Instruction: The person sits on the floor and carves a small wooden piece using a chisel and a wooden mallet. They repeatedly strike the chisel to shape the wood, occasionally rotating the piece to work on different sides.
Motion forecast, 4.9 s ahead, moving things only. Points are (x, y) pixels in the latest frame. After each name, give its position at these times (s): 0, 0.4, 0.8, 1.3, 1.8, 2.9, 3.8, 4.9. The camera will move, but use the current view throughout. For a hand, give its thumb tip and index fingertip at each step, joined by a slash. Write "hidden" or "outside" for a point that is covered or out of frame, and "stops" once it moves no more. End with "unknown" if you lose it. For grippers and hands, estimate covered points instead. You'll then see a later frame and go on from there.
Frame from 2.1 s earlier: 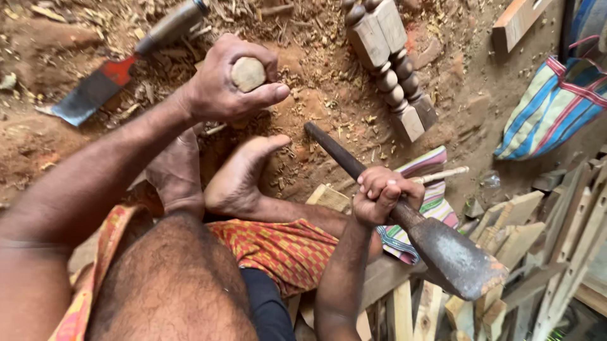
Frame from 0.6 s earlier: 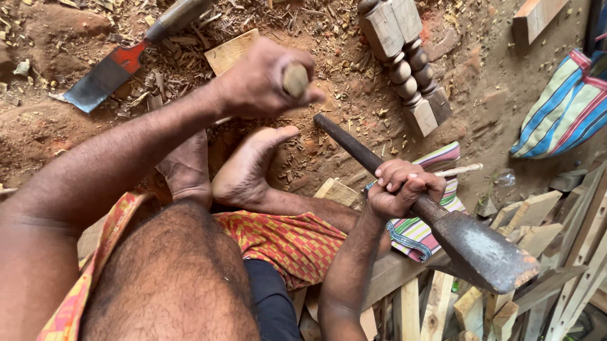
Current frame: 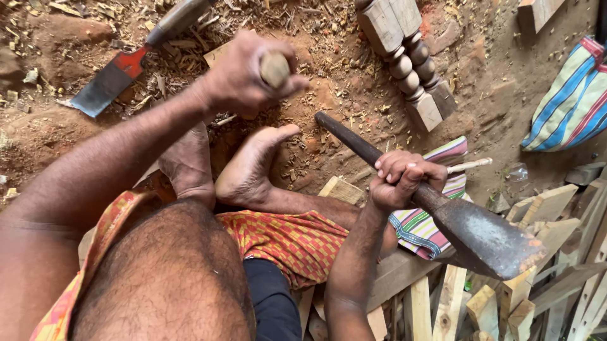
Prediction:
narrow chisel with round wooden handle: (274, 70) (270, 73) (258, 83) (268, 69) (274, 66) (296, 54) (306, 54) (227, 100)
iron-headed adze (mallet) with dark handle: (432, 201) (430, 189) (410, 160) outside (408, 145) (435, 200) (404, 85) (425, 157)
left hand: (302, 81)/(280, 80) (298, 92)/(280, 88) (282, 97)/(274, 92) (291, 79)/(278, 77) (291, 101)/(287, 96) (325, 77)/(300, 70) (319, 67)/(304, 67) (300, 92)/(275, 93)
right hand: (418, 175)/(415, 171) (407, 157)/(412, 153) (350, 124)/(365, 114) outside (347, 117)/(358, 113) (416, 172)/(425, 168) (348, 112)/(364, 105) (383, 128)/(405, 131)

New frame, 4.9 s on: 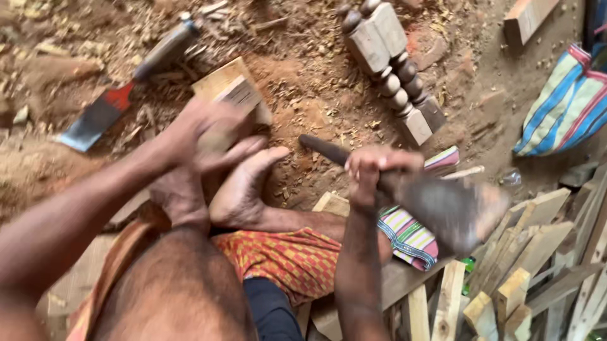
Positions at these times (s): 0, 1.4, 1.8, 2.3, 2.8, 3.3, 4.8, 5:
narrow chisel with round wooden handle: (216, 140) (235, 83) (226, 79) (231, 70) (269, 88) (240, 87) (182, 30) (225, 62)
iron-headed adze (mallet) with dark handle: (410, 188) (420, 221) (420, 219) (427, 219) (430, 209) (410, 196) (395, 200) (394, 211)
left hand: (287, 131)/(263, 129) (259, 98)/(239, 89) (271, 97)/(247, 95) (274, 87)/(247, 89) (295, 104)/(272, 99) (272, 104)/(261, 101) (252, 83)/(243, 87) (264, 87)/(244, 84)
right hand: (369, 159)/(391, 161) (404, 192)/(414, 193) (409, 194)/(415, 191) (414, 191)/(419, 190) (417, 183)/(425, 181) (380, 169)/(391, 165) (367, 177)/(378, 172) (376, 194)/(383, 184)

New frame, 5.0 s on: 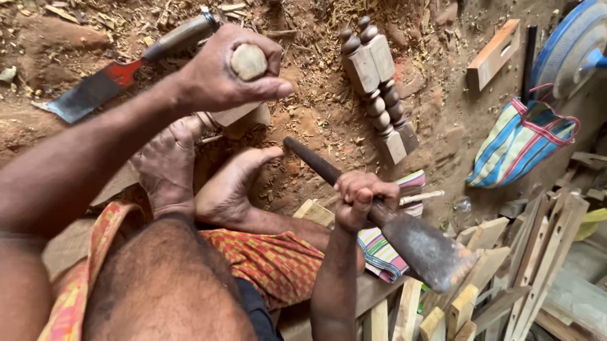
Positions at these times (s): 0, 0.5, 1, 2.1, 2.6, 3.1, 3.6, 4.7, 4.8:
narrow chisel with round wooden handle: (249, 63) (239, 58) (238, 46) (257, 110) (255, 86) (184, 99) (169, 87) (185, 67) (188, 69)
iron-headed adze (mallet) with dark handle: (381, 215) (388, 220) (389, 219) (462, 185) (369, 199) (382, 221) (364, 218) (375, 203) (375, 201)
left hand: (281, 90)/(260, 85) (277, 82)/(251, 84) (274, 65)/(256, 69) (279, 123)/(264, 120) (265, 137)/(271, 130) (251, 108)/(230, 109) (215, 101)/(200, 82) (210, 86)/(190, 80) (208, 88)/(188, 73)
right hand: (368, 198)/(371, 191) (372, 199)/(375, 193) (371, 195)/(375, 191) (354, 164)/(369, 152) (326, 165)/(337, 162) (357, 192)/(370, 193) (342, 189)/(354, 192) (357, 171)/(364, 174) (355, 171)/(363, 174)

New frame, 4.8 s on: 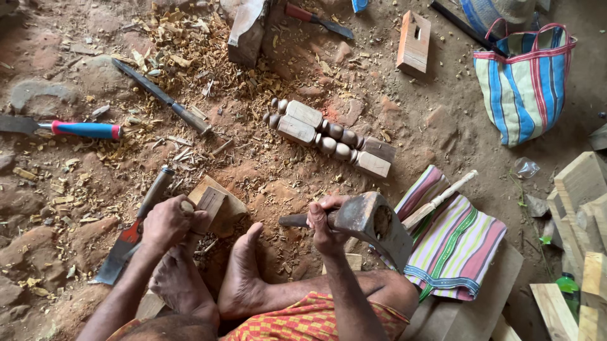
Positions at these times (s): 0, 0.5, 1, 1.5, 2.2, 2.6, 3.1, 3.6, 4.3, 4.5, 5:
narrow chisel with round wooden handle: (185, 207) (184, 208) (181, 219) (173, 221) (158, 229) (149, 209) (211, 177) (222, 175) (231, 163) (238, 174) (240, 174)
iron-headed adze (mallet) with dark handle: (351, 221) (349, 226) (360, 226) (365, 227) (362, 225) (366, 228) (367, 226) (364, 224) (359, 222) (360, 221) (365, 167)
left hand: (203, 212)/(188, 210) (205, 215)/(193, 207) (198, 215)/(193, 209) (213, 209)/(201, 211) (199, 224)/(196, 223) (190, 196)/(182, 213) (238, 180)/(228, 183) (246, 179)/(234, 182) (251, 164)/(241, 171) (255, 175)/(244, 181) (253, 175)/(243, 181)
right hand: (315, 207)/(326, 205) (315, 212)/(325, 210) (330, 213)/(345, 209) (342, 211)/(355, 208) (337, 211)/(352, 206) (343, 213)/(356, 209) (347, 211)/(357, 206) (342, 212)/(352, 207) (337, 212)/(347, 206) (338, 214)/(349, 206) (293, 165)/(299, 154)

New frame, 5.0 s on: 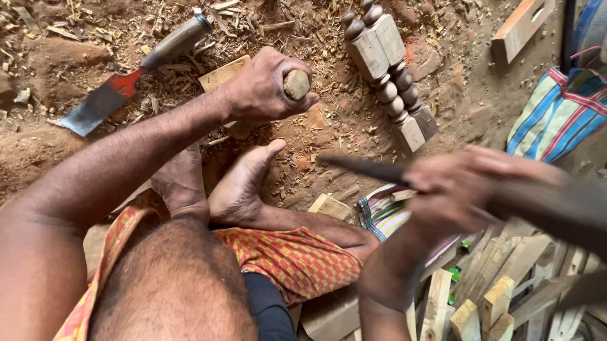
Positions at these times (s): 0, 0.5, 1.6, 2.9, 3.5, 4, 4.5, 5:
narrow chisel with round wooden handle: (296, 84) (307, 81) (314, 56) (207, 56) (179, 74) (179, 96) (187, 87) (190, 76)
iron-headed adze (mallet) with dark handle: (503, 197) (496, 187) (418, 125) (408, 197) (409, 205) (403, 211) (372, 190) (372, 172)
left hand: (312, 96)/(294, 94) (313, 98)/(301, 90) (333, 73)/(302, 78) (265, 77)/(262, 78) (226, 74)/(219, 83) (221, 104)/(223, 95) (218, 94)/(198, 87) (216, 86)/(194, 82)
right hand: (401, 133)/(416, 124) outside (359, 132)/(365, 131) (383, 163)/(398, 168) (394, 176)/(405, 180) (383, 179)/(396, 181) (349, 156)/(362, 161) (345, 138)/(354, 141)

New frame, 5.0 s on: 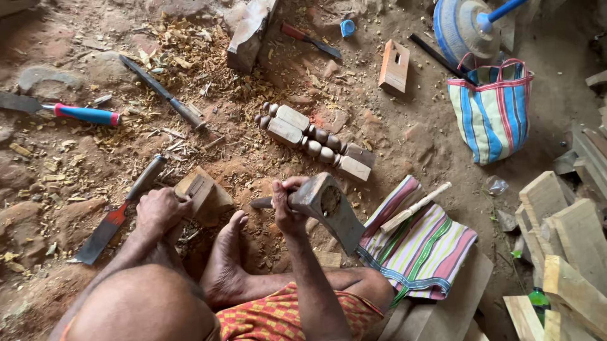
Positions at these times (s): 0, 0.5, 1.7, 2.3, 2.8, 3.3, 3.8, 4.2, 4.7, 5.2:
narrow chisel with round wooden handle: (171, 204) (168, 197) (183, 169) (198, 174) (200, 178) (202, 183) (204, 187) (204, 160) (83, 220) (196, 164)
iron-headed adze (mallet) with dark handle: (313, 202) (315, 212) (325, 207) (312, 200) (243, 184) (227, 182) (306, 193) (320, 191) (318, 199) (309, 194)
left hand: (191, 203)/(176, 207) (191, 201)/(187, 195) (209, 171)/(198, 174) (223, 174)/(208, 182) (215, 188)/(220, 177) (219, 191)/(223, 180) (227, 188)/(219, 188) (214, 186)/(211, 167) (96, 271)/(155, 154) (216, 173)/(205, 169)
right hand: (276, 185)/(286, 185) (280, 194)/(292, 194) (309, 202)/(315, 194) (295, 195)/(303, 189) (236, 217)/(237, 194) (231, 196)/(219, 188) (274, 194)/(282, 187) (295, 181)/(304, 179) (299, 190)/(302, 187) (287, 185)/(296, 184)

